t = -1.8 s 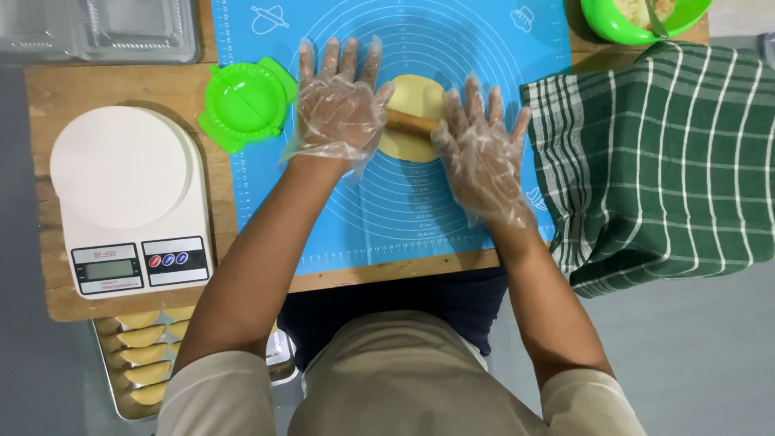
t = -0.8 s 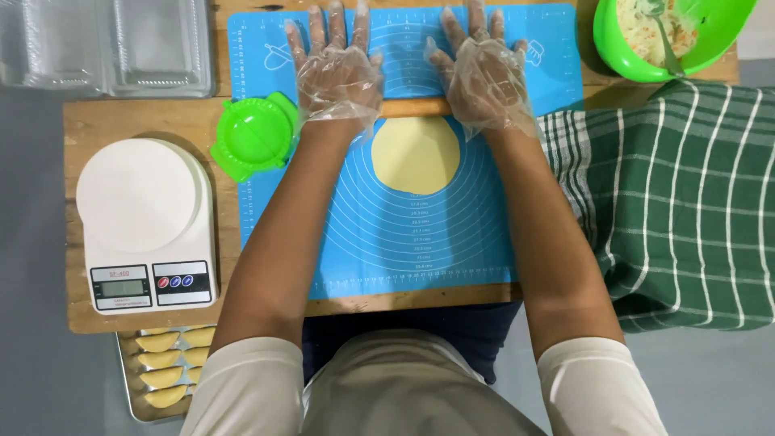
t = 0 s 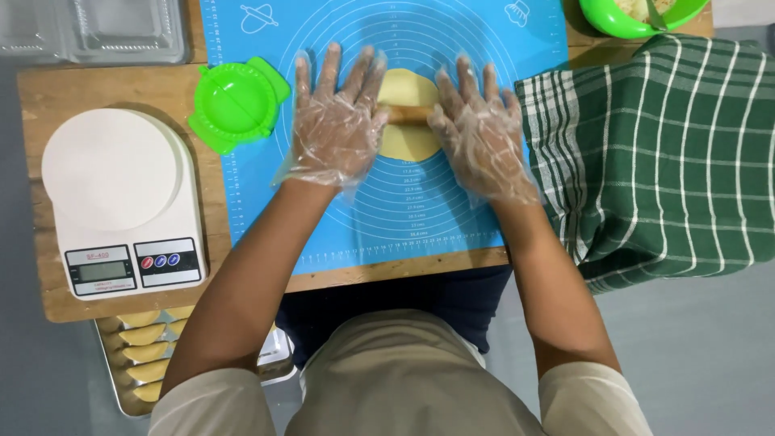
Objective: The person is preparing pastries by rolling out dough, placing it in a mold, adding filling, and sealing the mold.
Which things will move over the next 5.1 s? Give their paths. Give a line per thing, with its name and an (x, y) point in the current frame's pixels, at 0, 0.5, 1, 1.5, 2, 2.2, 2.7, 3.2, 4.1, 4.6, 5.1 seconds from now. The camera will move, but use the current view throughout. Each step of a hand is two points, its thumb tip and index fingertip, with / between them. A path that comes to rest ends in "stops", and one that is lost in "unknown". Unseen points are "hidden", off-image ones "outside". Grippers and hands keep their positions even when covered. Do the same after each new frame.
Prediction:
wooden rolling pin: (407, 115) (416, 146) (416, 145) (423, 96) (422, 77) (426, 84) (430, 114) (426, 137) (415, 102) (401, 136) (403, 152)
left hand: (391, 111)/(382, 55) (378, 159)/(390, 125) (390, 151)/(392, 115) (418, 51)/outside (417, 16)/outside (419, 37)/outside (424, 97)/(425, 45) (369, 116)/(396, 85) (392, 46)/(383, 8) (369, 128)/(359, 77) (358, 171)/(353, 124)
right hand: (436, 121)/(443, 69) (422, 192)/(449, 141) (425, 201)/(450, 147) (447, 72)/(476, 28) (446, 32)/outside (444, 56)/(453, 9) (454, 128)/(475, 79) (441, 194)/(462, 139) (464, 86)/(483, 43) (442, 150)/(458, 102) (437, 185)/(449, 137)

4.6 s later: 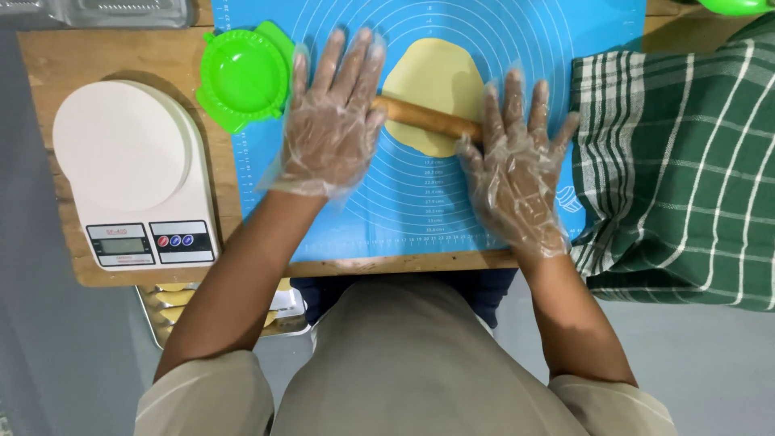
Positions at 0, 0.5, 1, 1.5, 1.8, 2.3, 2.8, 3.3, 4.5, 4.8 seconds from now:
wooden rolling pin: (421, 117) (422, 138) (430, 147) (431, 113) (425, 137) (423, 152) (427, 100) (418, 53) (432, 138) (427, 142)
left hand: (386, 106)/(378, 44) (371, 156)/(369, 102) (370, 178)/(368, 126) (389, 88)/(372, 26) (367, 141)/(362, 86) (362, 178)/(358, 130) (388, 62)/(347, 7) outside (381, 159)/(397, 113) (386, 153)/(386, 97)
right hand: (466, 138)/(493, 81) (456, 178)/(476, 125) (458, 191)/(475, 136) (477, 134)/(493, 80) (465, 176)/(481, 123) (466, 200)/(473, 154) (466, 77)/(497, 13) outside (460, 178)/(490, 116) (452, 196)/(485, 141)

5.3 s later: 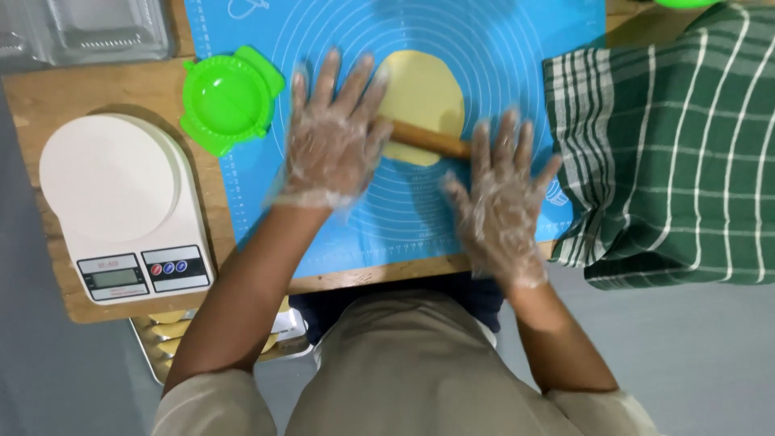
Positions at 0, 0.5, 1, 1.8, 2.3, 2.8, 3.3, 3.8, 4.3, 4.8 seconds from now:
wooden rolling pin: (419, 138) (410, 152) (432, 101) (435, 57) (440, 100) (441, 142) (428, 167) (415, 119) (411, 130) (419, 154)
left hand: (390, 126)/(387, 72) (370, 149)/(378, 99) (409, 54)/outside outside (428, 81)/(405, 15) (341, 113)/(384, 88) (391, 203)/(388, 154) (389, 95)/(361, 37) (381, 120)/(363, 66) (381, 177)/(373, 123)
right hand: (446, 181)/(483, 124) (417, 223)/(461, 167) (469, 86)/(511, 24) outside (472, 81)/(484, 30) (455, 182)/(494, 127) (446, 226)/(471, 165) (453, 98)/(451, 37) (446, 122)/(460, 61) (457, 172)/(466, 116)

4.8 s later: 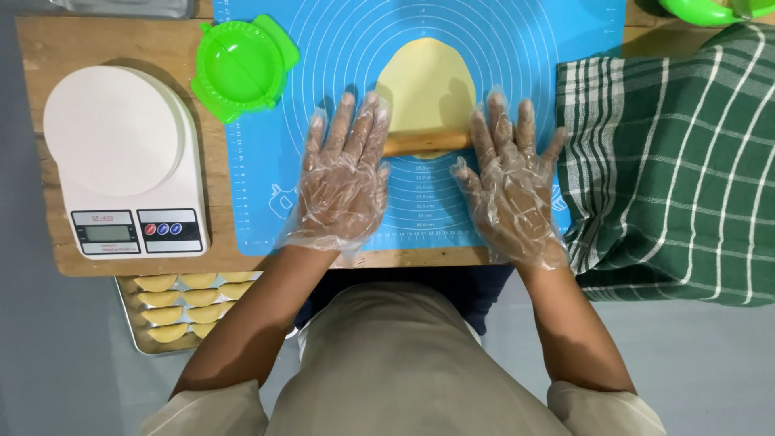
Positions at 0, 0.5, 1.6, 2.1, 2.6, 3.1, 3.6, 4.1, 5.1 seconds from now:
wooden rolling pin: (426, 142) (422, 107) (413, 31) outside (510, 14) stops
flat round of yellow dough: (425, 97) (425, 97) (425, 97) (425, 97) (425, 97) (421, 94) (416, 101) (446, 148) (410, 126)
green plastic pastry mold: (242, 67) (242, 67) (242, 67) (238, 49) (310, 66) (352, 84) (335, 68) (372, 70) (402, 93)
left hand: (386, 163)/(384, 107) (379, 67)/(344, 14) outside (306, 45)/outside (354, 82)/outside (340, 73)/(303, 30) (364, 99)/(311, 25) (287, 56)/(300, 56) (382, 93)/(376, 75)
right hand: (462, 166)/(477, 111) (455, 84)/(464, 25) outside outside (468, 24)/outside (445, 42)/(431, 33) (429, 51)/(425, 30) (474, 91)/(484, 91) (473, 61)/(488, 87)

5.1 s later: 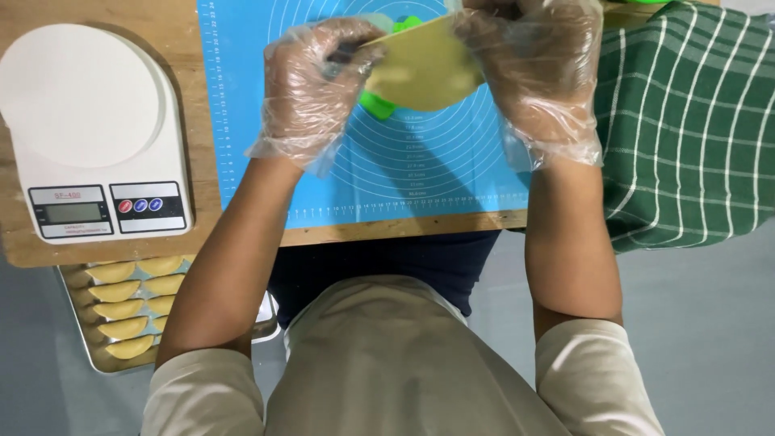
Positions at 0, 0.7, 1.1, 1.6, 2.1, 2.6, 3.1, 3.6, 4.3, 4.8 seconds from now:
flat round of yellow dough: (424, 64) (406, 55) (403, 52) (398, 50) (394, 46) (390, 44) (399, 29) outside outside outside
green plastic pastry mold: (390, 68) (390, 68) (390, 68) (390, 68) (390, 68) (384, 62) (384, 47) (391, 8) outside (377, 7)
left hand: (385, 47)/(380, 28) (372, 36)/(377, 28) (368, 32)/(371, 31) (366, 32)/(368, 37) (359, 42)/(348, 28) (351, 18)/(345, 27) outside/(349, 9) outside outside outside
right hand: (472, 14)/(490, 33) (433, 2)/outside (424, 6)/outside (413, 7)/(411, 3) (448, 18)/(448, 15) (434, 11)/(426, 24) (415, 20)/(426, 7) outside (380, 47)/(378, 1) (367, 87)/(356, 8)

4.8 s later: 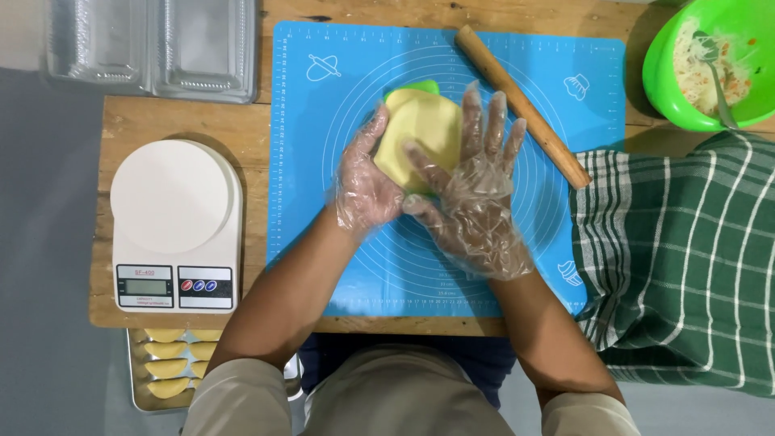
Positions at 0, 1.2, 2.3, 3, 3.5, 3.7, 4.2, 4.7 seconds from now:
flat round of yellow dough: (419, 140) (406, 134) (404, 132) (411, 138) (417, 140) (416, 142) (412, 140) (412, 137)
green plastic pastry mold: (418, 138) (406, 132) (404, 130) (411, 137) stops
left hand: (389, 99)/(433, 101) (379, 97)/(412, 95) (369, 89)/(416, 83) (369, 98)/(449, 106) (375, 104)/(432, 111) (375, 104)/(444, 116) (372, 103)/(443, 114) (368, 97)/(433, 89)
right hand: (401, 210)/(398, 140) (398, 209)/(399, 153) (420, 172)/(416, 124) (416, 176)/(429, 117) (391, 195)/(411, 127) (380, 203)/(406, 137) (391, 219)/(398, 147) (419, 174)/(431, 115)

